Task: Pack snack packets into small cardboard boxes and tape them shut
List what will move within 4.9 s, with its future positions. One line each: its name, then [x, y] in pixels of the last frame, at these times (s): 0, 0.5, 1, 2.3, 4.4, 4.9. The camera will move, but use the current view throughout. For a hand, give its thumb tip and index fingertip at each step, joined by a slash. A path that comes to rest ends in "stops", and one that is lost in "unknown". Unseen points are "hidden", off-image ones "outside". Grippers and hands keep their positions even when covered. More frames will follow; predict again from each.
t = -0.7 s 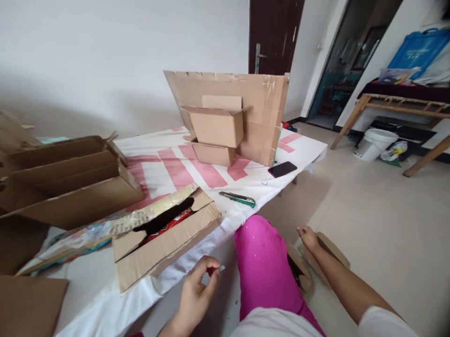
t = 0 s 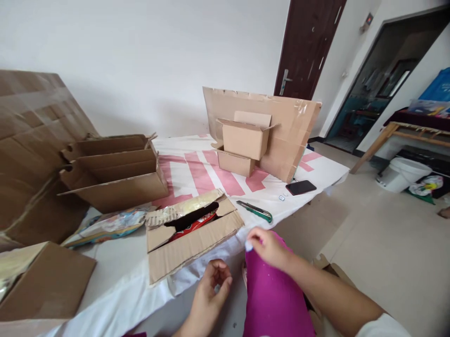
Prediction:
small cardboard box with torn flaps: [193, 235] [193, 235] [193, 235] [208, 232] [127, 246] [126, 237]
red snack packet: [195, 225] [195, 225] [195, 225] [195, 225] hidden [209, 232]
small white label: [249, 245] [284, 197] [285, 200] stops
left hand: [231, 275]/[227, 270] [230, 276]/[231, 276] [222, 288]/[230, 286] [172, 263]/[176, 256] [134, 284]/[116, 262] [183, 258]/[177, 245]
right hand: [252, 237]/[250, 238] [281, 196]/[283, 196] [284, 187]/[285, 188] [215, 226]/[209, 225] unknown

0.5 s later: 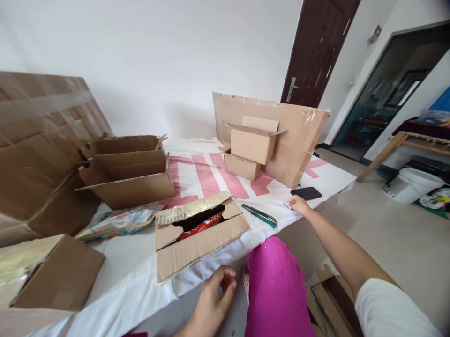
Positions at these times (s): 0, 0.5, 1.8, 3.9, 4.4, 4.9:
small cardboard box with torn flaps: [200, 235] [200, 235] [213, 235] [135, 243] [134, 235] [134, 235]
red snack packet: [202, 226] [202, 226] [202, 226] hidden [216, 234] [175, 171]
left hand: [233, 281]/[234, 281] [226, 293]/[234, 290] [179, 264]/[182, 257] [141, 281]/[126, 259] [192, 258]/[185, 245] [150, 176]/[148, 176]
right hand: [286, 202]/[288, 202] [289, 193]/[290, 194] [220, 229]/[214, 227] unknown

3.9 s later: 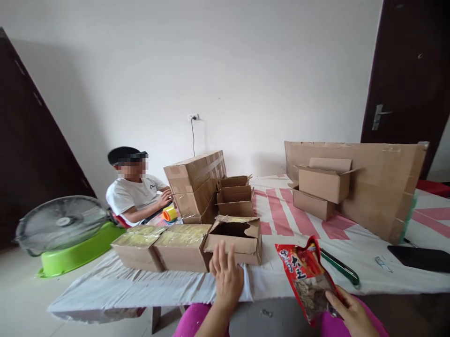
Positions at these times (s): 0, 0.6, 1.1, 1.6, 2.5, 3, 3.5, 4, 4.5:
small cardboard box with torn flaps: [234, 242] [234, 236] [234, 236] [234, 236] [234, 236] [234, 222] [234, 207] [234, 195] [233, 198]
red snack packet: hidden [285, 250] [260, 199] [260, 271] [239, 242] [238, 238] [237, 220] [231, 206] [229, 208]
left hand: [238, 265]/[234, 245] [269, 255]/[264, 248] [251, 200]/[248, 200] [245, 282]/[241, 270] [228, 252]/[222, 245] [239, 250]/[245, 232] [241, 230]/[241, 216] [238, 213]/[234, 203] [226, 252]/[227, 244]

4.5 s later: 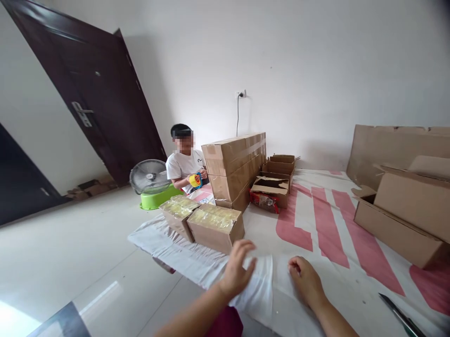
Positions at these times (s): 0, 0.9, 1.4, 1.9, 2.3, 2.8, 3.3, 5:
small cardboard box with yellowish tape: [217, 227] [288, 224] [293, 238] [332, 283] [334, 291] [334, 286] [331, 285] [334, 288]
green utility knife: [401, 316] [401, 316] [401, 316] [401, 316] outside outside [328, 257] outside
left hand: [252, 256]/[254, 246] [267, 222]/[259, 217] [267, 231]/[264, 220] [292, 270]/[290, 250] [294, 285]/[287, 262] [297, 283]/[291, 257] [299, 279]/[288, 256] [298, 292]/[305, 303]
right hand: [292, 266]/[290, 268] [319, 239]/[326, 233] [317, 226]/[320, 227] [377, 327]/[375, 302] outside/[420, 333] [444, 302]/[445, 283] [330, 252]/[311, 239] outside/[401, 320]

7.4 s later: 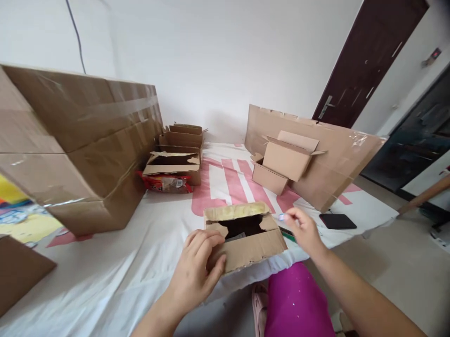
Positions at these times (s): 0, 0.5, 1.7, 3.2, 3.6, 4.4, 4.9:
small white label: [283, 217] [319, 229] hidden hidden hidden hidden hidden
left hand: [221, 254]/[226, 243] [226, 254]/[233, 250] [228, 257]/[230, 241] [228, 257]/[229, 241] [224, 256]/[225, 236] [227, 254]/[217, 226] [227, 254]/[218, 228]
right hand: [285, 215]/[283, 218] [320, 232]/[323, 235] [234, 218]/[233, 220] [231, 213]/[232, 217] [231, 213]/[226, 214] [223, 210]/[222, 214] [216, 206]/[216, 206]

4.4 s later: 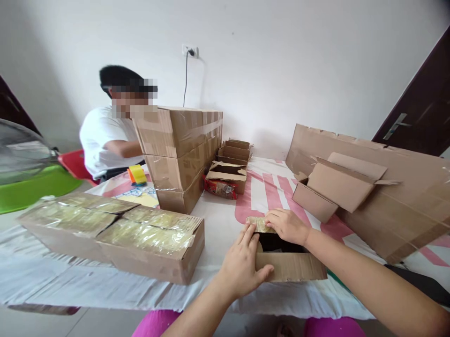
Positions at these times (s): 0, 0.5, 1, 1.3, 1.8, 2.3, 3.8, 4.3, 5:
small cardboard box with yellowish tape: [285, 251] [285, 252] [285, 252] [291, 258] [288, 256] [290, 262] [289, 266] [289, 265] [284, 267]
left hand: [268, 268]/[260, 237] [268, 268]/[262, 239] [266, 269]/[262, 241] [270, 247]/[277, 240] [277, 237]/[275, 237] [276, 236]/[275, 241] [259, 245]/[260, 236] [252, 239]/[252, 238] [246, 237]/[243, 244]
right hand: [268, 222]/[266, 226] [261, 217]/[260, 217] [263, 215]/[260, 213] [266, 211]/[264, 215] [263, 217]/[262, 220] [259, 203]/[256, 204] [379, 310]/[369, 303] [365, 270]/[362, 273] [307, 245]/[299, 247]

